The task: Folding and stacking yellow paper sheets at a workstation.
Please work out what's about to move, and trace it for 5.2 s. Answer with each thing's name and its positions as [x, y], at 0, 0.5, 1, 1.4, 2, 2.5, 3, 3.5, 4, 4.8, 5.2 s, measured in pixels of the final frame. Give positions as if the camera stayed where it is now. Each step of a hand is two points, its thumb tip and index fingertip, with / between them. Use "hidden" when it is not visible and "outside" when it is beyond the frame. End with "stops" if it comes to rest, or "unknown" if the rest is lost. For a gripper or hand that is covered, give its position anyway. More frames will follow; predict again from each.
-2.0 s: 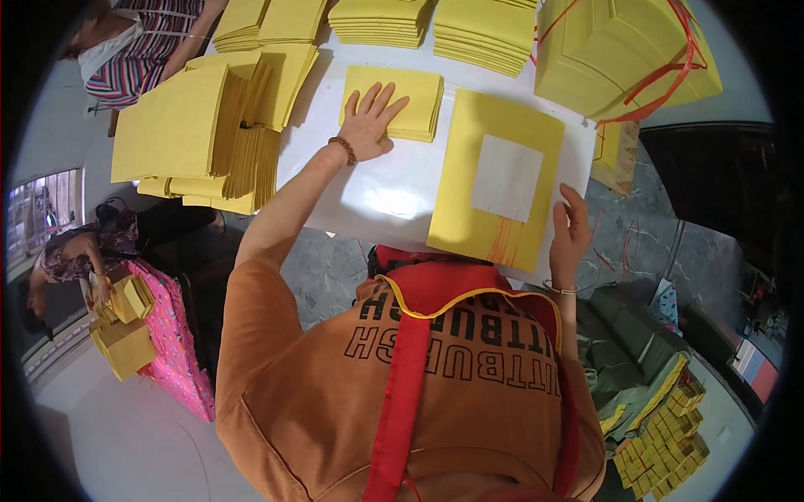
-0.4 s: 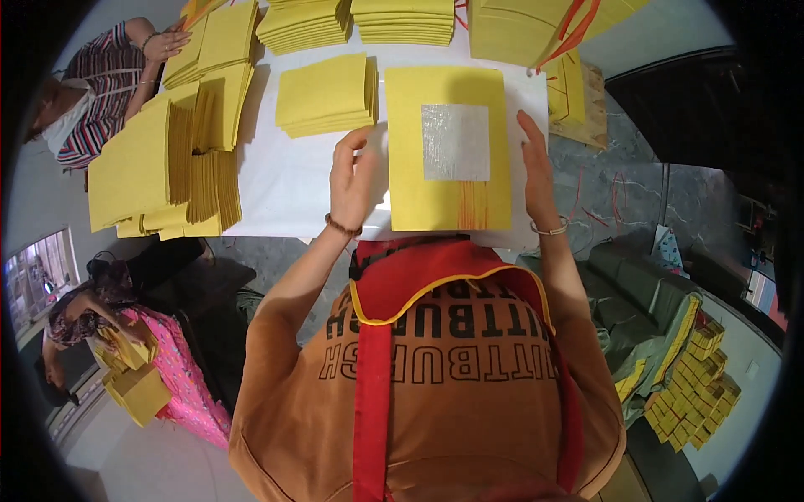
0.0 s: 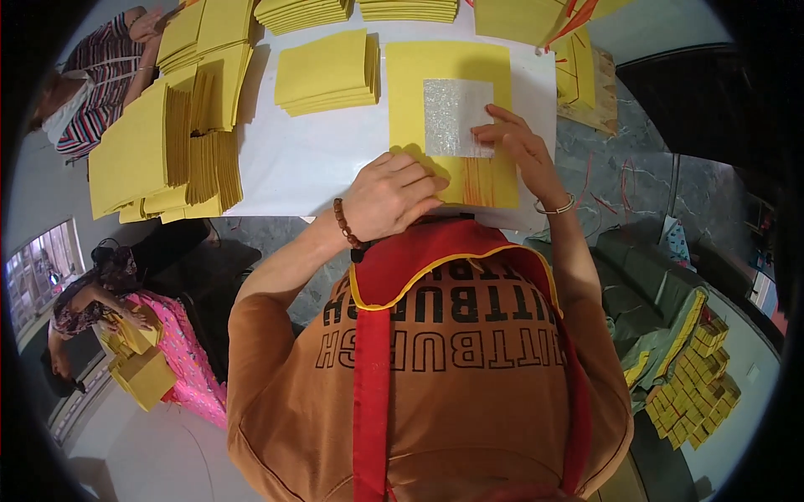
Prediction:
yellow paper sheets with silver foil square: [451, 123] [451, 125] [451, 126] [452, 127] [453, 129] [457, 156] [452, 122] stops
left hand: [433, 204]/[441, 183] [427, 164]/[427, 163] [422, 158]/[424, 161] [421, 157]/[421, 162] [413, 182]/[432, 148] [404, 186]/[426, 170] [413, 140]/[414, 123] [411, 135]/[379, 88] [410, 138]/[379, 86] [468, 160]/[480, 119] [451, 165]/[465, 116]
right hand: [498, 141]/[481, 143] [517, 124]/[484, 133] [522, 121]/[484, 131] [520, 123]/[486, 126] [488, 156]/[480, 134] [502, 193]/[491, 179] [497, 144]/[499, 118] [493, 143]/[496, 119] [493, 145]/[496, 132] [492, 144]/[499, 122] unknown

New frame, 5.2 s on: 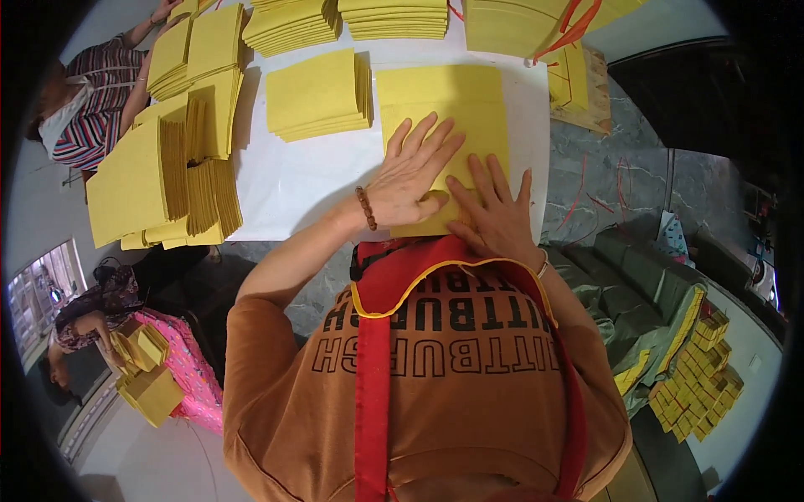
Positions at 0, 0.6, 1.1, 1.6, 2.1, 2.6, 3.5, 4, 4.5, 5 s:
yellow paper sheets with silver foil square: [443, 144] [445, 117] [321, 92] [319, 91] [309, 87] stops
left hand: [445, 190]/[458, 140] [418, 139]/[441, 102] [311, 116]/[333, 86] [320, 131]/[333, 83] [373, 144]/[388, 136] [373, 165]/[376, 144] [429, 217]/[431, 203] [427, 195]/[427, 192] [420, 170]/[419, 170] [421, 169]/[419, 172]

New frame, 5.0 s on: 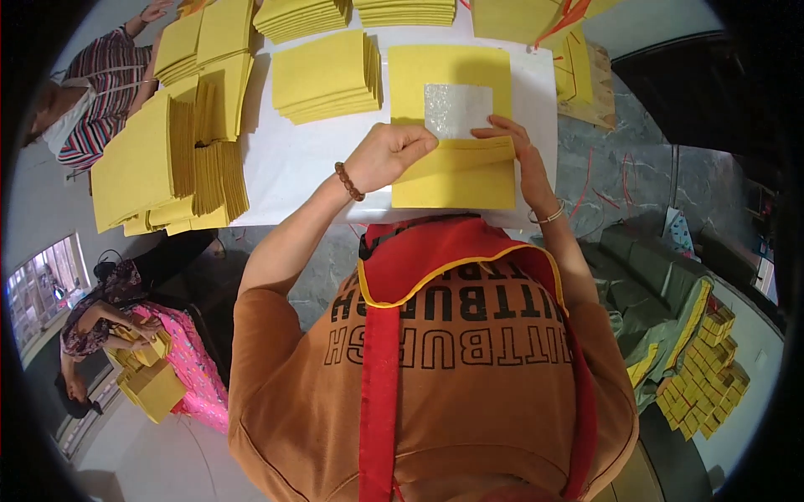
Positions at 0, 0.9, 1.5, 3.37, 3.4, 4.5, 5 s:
yellow paper sheets with silver foil square: [451, 124] [454, 126] [454, 154] [454, 114] [454, 113] [325, 76] [323, 74]
left hand: [433, 144]/[430, 149] [406, 172]/[428, 141] [404, 191]/[424, 173] [461, 155]/[470, 106] [460, 157]/[471, 109] [319, 107]/[335, 74] [323, 114]/[332, 72]
right hand: [518, 143]/[479, 133] [488, 160]/[480, 136] [494, 204]/[480, 180] [465, 202]/[468, 154] [465, 201]/[468, 153] [544, 146]/[537, 135] [535, 141]/[530, 129]

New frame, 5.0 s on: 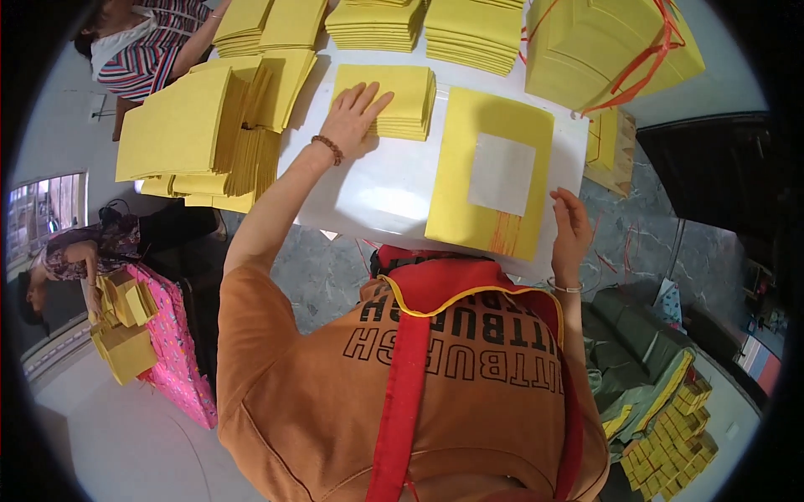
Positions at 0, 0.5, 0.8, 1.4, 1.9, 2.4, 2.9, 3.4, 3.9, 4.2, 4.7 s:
yellow paper sheets with silver foil square: [491, 171] [491, 171] [491, 173] [491, 171] [493, 171] [490, 177] [492, 173] [496, 169] [492, 176] [494, 184] [492, 194]
left hand: [369, 130]/[388, 93] [423, 174]/[447, 154] [460, 239]/[472, 217] [458, 180]/[454, 183] [474, 216]/[494, 189] [466, 243]/[499, 216] [475, 224]/[486, 207] [475, 187]/[474, 180] [446, 191]/[473, 167] [455, 204]/[470, 183] [453, 220]/[457, 204]
right hand: [559, 202]/[558, 190] [515, 206]/[516, 193] [521, 203]/[517, 191] [515, 215]/[530, 174] [518, 208]/[522, 188] [532, 197]/[535, 184] [535, 201]/[537, 187] [518, 199]/[531, 177] [531, 201]/[537, 190] [533, 209]/[532, 206] [515, 237]/[520, 223]

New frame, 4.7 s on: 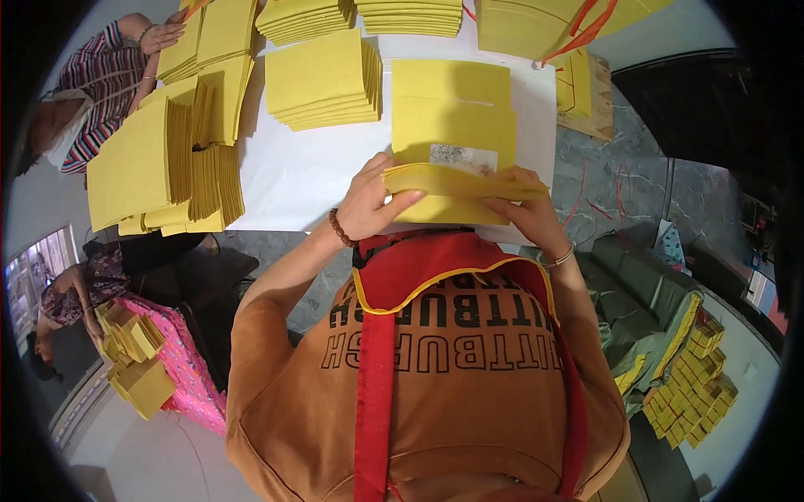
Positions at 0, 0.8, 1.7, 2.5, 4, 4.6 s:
yellow paper sheets with silver foil square: [456, 163] [464, 137] [459, 137] [454, 140] [317, 77] [313, 76]
left hand: [417, 199]/[419, 181] [421, 150]/[411, 141] [474, 172]/[482, 122] [451, 183]/[466, 137] [320, 119]/[332, 72] [429, 215]/[450, 189]
right hand: [489, 204]/[491, 189] [492, 168]/[504, 136] [488, 166]/[498, 137] [460, 179]/[477, 136] [511, 160]/[511, 141] [491, 168]/[482, 152]

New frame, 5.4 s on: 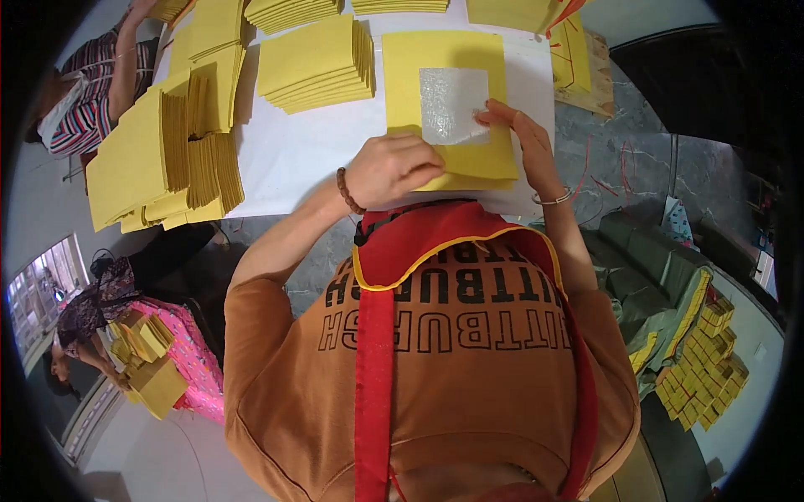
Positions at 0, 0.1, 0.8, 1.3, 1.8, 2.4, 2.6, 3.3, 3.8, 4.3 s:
left hand: [436, 172]/[435, 161] [434, 192]/[440, 174] [431, 173]/[429, 159] [427, 159]/[444, 142] [436, 193]/[453, 172] [420, 129]/[420, 134] [421, 131]/[423, 135] [417, 134]/[423, 136] [421, 138]/[426, 140] [440, 156]/[449, 136]
right hand: [514, 112]/[488, 107] [517, 111]/[490, 104] [523, 109]/[492, 103] [504, 122]/[491, 103] [524, 115]/[502, 98] [514, 118]/[500, 98] [497, 135]/[495, 100] [496, 145]/[491, 104] [498, 145]/[490, 104] [500, 136]/[503, 101]

